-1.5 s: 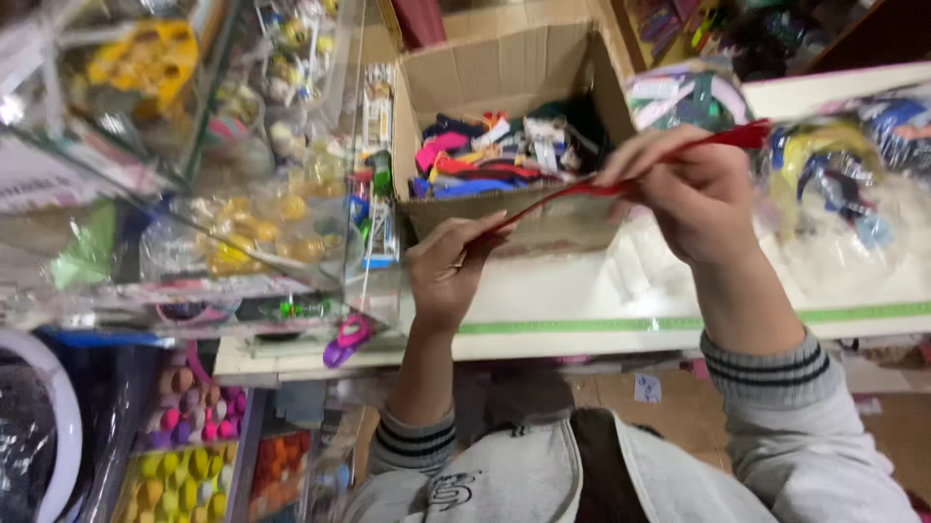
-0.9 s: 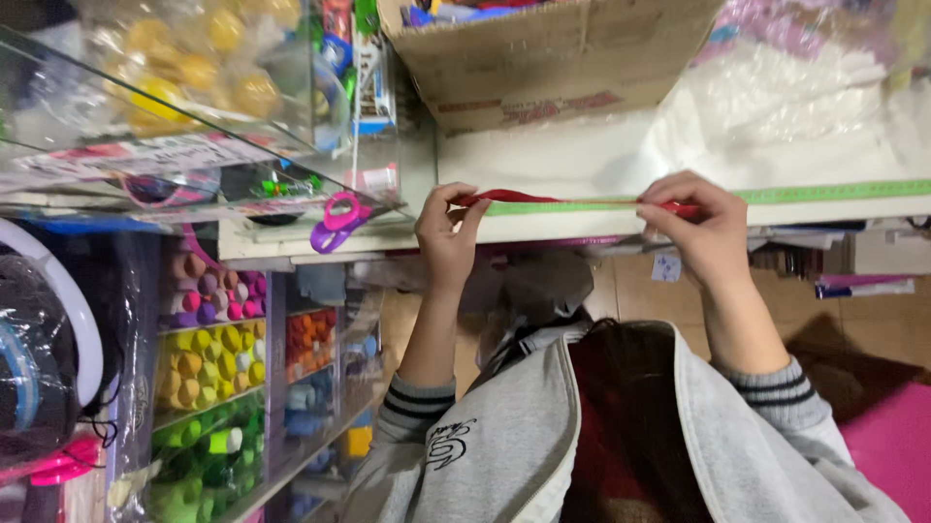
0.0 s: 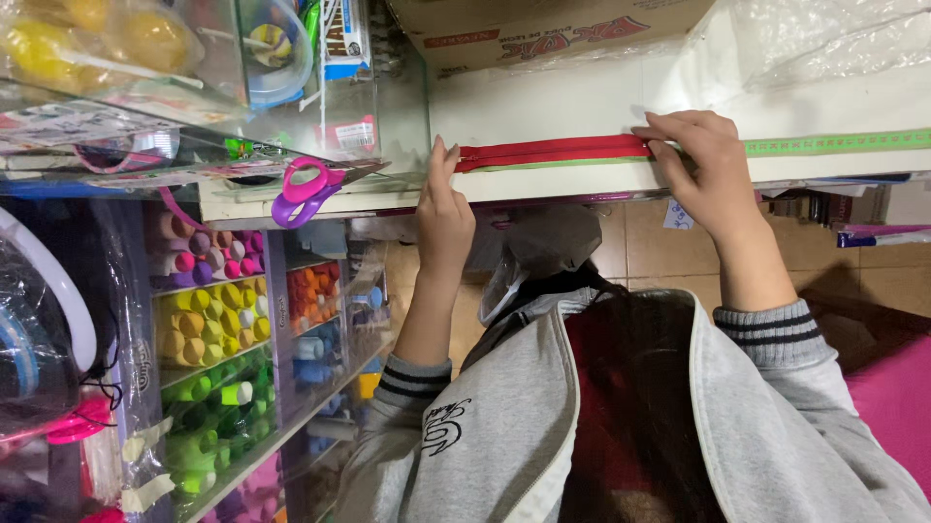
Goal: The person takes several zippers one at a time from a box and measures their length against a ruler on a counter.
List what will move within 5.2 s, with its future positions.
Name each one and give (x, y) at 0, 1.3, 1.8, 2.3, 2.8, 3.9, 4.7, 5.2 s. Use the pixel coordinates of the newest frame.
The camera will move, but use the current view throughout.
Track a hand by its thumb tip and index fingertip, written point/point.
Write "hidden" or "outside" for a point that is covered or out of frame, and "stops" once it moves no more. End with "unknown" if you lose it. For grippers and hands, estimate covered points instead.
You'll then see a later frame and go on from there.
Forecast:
red zipper: (553, 150) (550, 143) (549, 142) (551, 96) (847, 63) outside outside outside
left hand: (443, 190)/(440, 140) (456, 187)/(441, 142) (455, 185)/(447, 142) (486, 139)/(493, 133) (744, 180)/(771, 142) outside outside outside
right hand: (654, 144)/(645, 118) (666, 144)/(658, 113) (668, 142)/(650, 129) (610, 135)/(614, 127) (852, 122)/(872, 126) outside outside outside

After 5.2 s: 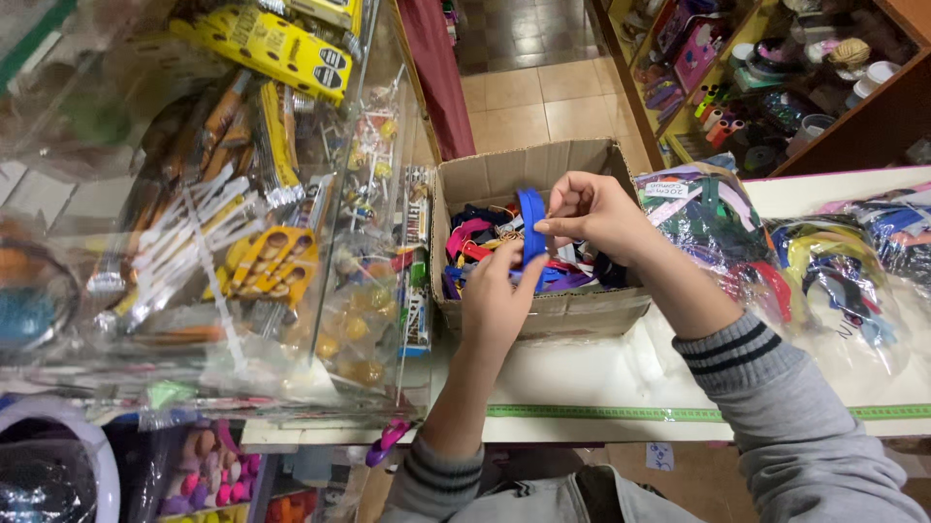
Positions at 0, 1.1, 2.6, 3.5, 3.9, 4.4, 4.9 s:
royal blue zipper: (532, 227) (605, 400) (567, 478) (490, 420) (483, 417) (502, 410) (531, 410)
left hand: (547, 260)/(528, 247) (575, 407)/(564, 385) (536, 440)/(541, 437) (465, 437)/(461, 408) (465, 438)/(456, 408) (467, 438)/(469, 408) (471, 437)/(471, 410)
right hand: (536, 229)/(548, 210) (586, 370)/(600, 350) (560, 449)/(548, 439) (494, 407)/(496, 407) (485, 407)/(489, 407) (531, 407)/(547, 404) (602, 407)/(602, 398)

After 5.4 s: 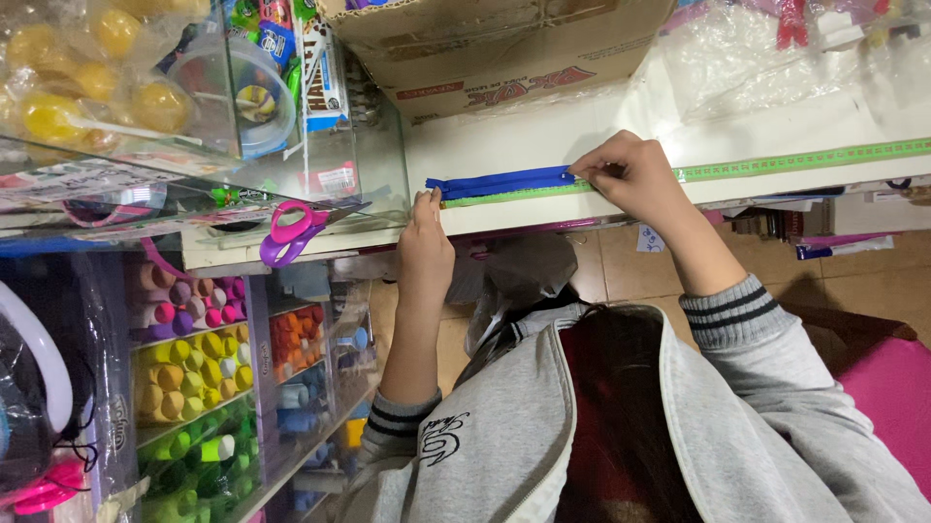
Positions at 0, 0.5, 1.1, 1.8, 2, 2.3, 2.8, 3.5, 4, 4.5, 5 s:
royal blue zipper: (502, 183) (502, 182) (546, 153) (828, 82) outside outside stops
left hand: (433, 215)/(429, 189) (441, 209)/(432, 187) (534, 185)/(541, 183) (697, 222)/(687, 240) (587, 269)/(586, 276) (484, 269)/(485, 279) (494, 220)/(495, 215) (495, 236)/(494, 225) (500, 237)/(499, 225) (512, 233)/(513, 219) (497, 233)/(496, 221)
right hand: (585, 176)/(576, 169) (585, 174)/(577, 165) (566, 172)/(572, 167) (824, 84)/(820, 89) (795, 72)/outside (796, 38)/outside (622, 157)/(619, 131) (815, 195)/(821, 168) (776, 201)/(765, 194) (642, 201)/(642, 186) (850, 288)/(848, 280)

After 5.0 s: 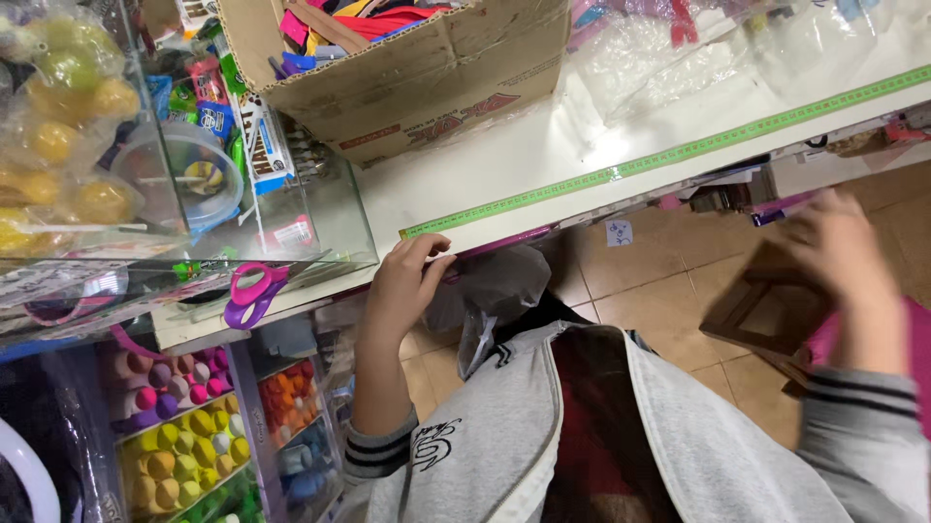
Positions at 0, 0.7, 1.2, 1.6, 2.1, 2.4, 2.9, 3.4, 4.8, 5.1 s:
light blue zipper: (408, 43) (408, 43) (408, 43) (398, 21) outside outside (523, 130) (503, 221) (418, 232) (461, 210)
left hand: (451, 258)/(449, 247) (304, 49)/(306, 34) (356, 7)/(318, 4) (399, 81)/(356, 58) (310, 17)/(324, 16) outside (461, 239)/(452, 133) (520, 227)/(499, 227) (399, 250)/(397, 233) (399, 252)/(399, 233)
right hand: (785, 246)/(781, 239) (556, 6)/outside (448, 46)/(447, 72) (424, 72)/(419, 69) outside outside (554, 71)/(572, 34) (538, 191)/(538, 148) (415, 223)/(418, 208) (496, 167)/(501, 166)

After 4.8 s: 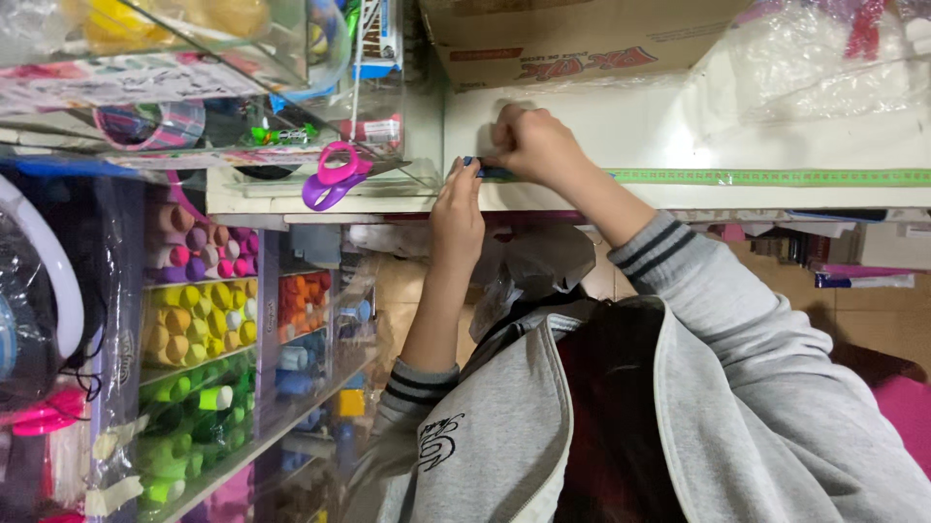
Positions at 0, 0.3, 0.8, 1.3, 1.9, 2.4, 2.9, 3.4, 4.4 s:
light blue zipper: (492, 170) (547, 159) (542, 162) (577, 125) outside hidden hidden hidden hidden
left hand: (474, 180)/(477, 161) (472, 183)/(477, 163) (477, 178)/(480, 163) (528, 152)/(532, 148) (812, 212)/(820, 209) (833, 206)/(843, 206) (654, 18)/(669, 20) outside outside
right hand: (495, 158)/(503, 144) (607, 121)/(612, 122) (608, 158)/(619, 143) (607, 164)/(612, 154) outside outside outside outside outside

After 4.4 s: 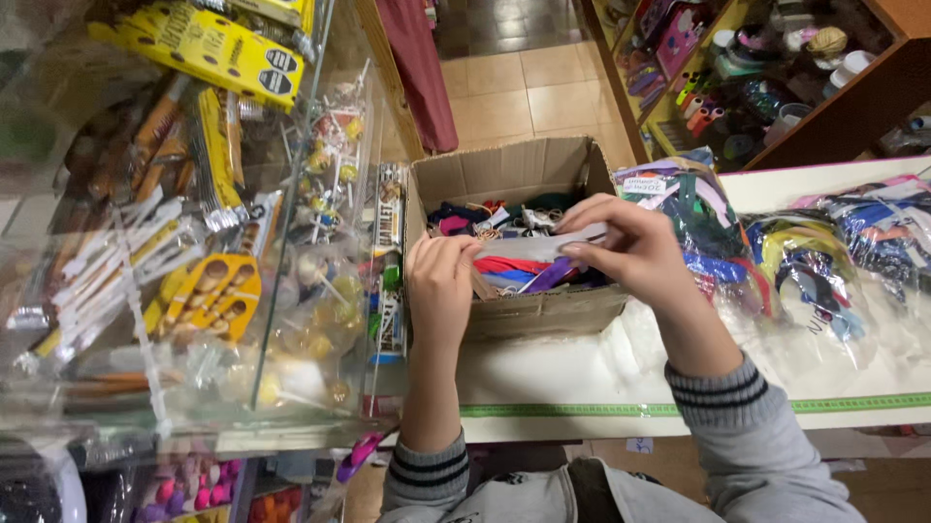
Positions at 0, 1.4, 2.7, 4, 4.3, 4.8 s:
pale gray zipper: (535, 247) (450, 411) (505, 399) outside outside hidden
left hand: (486, 248)/(479, 245) (437, 451)/(434, 424) (459, 430)/(456, 404) (895, 507)/(902, 502) outside (790, 422)/(793, 415)
right hand: (561, 255)/(567, 229) (462, 398)/(463, 386) (561, 398)/(562, 393) outside outside (835, 429)/(836, 423)

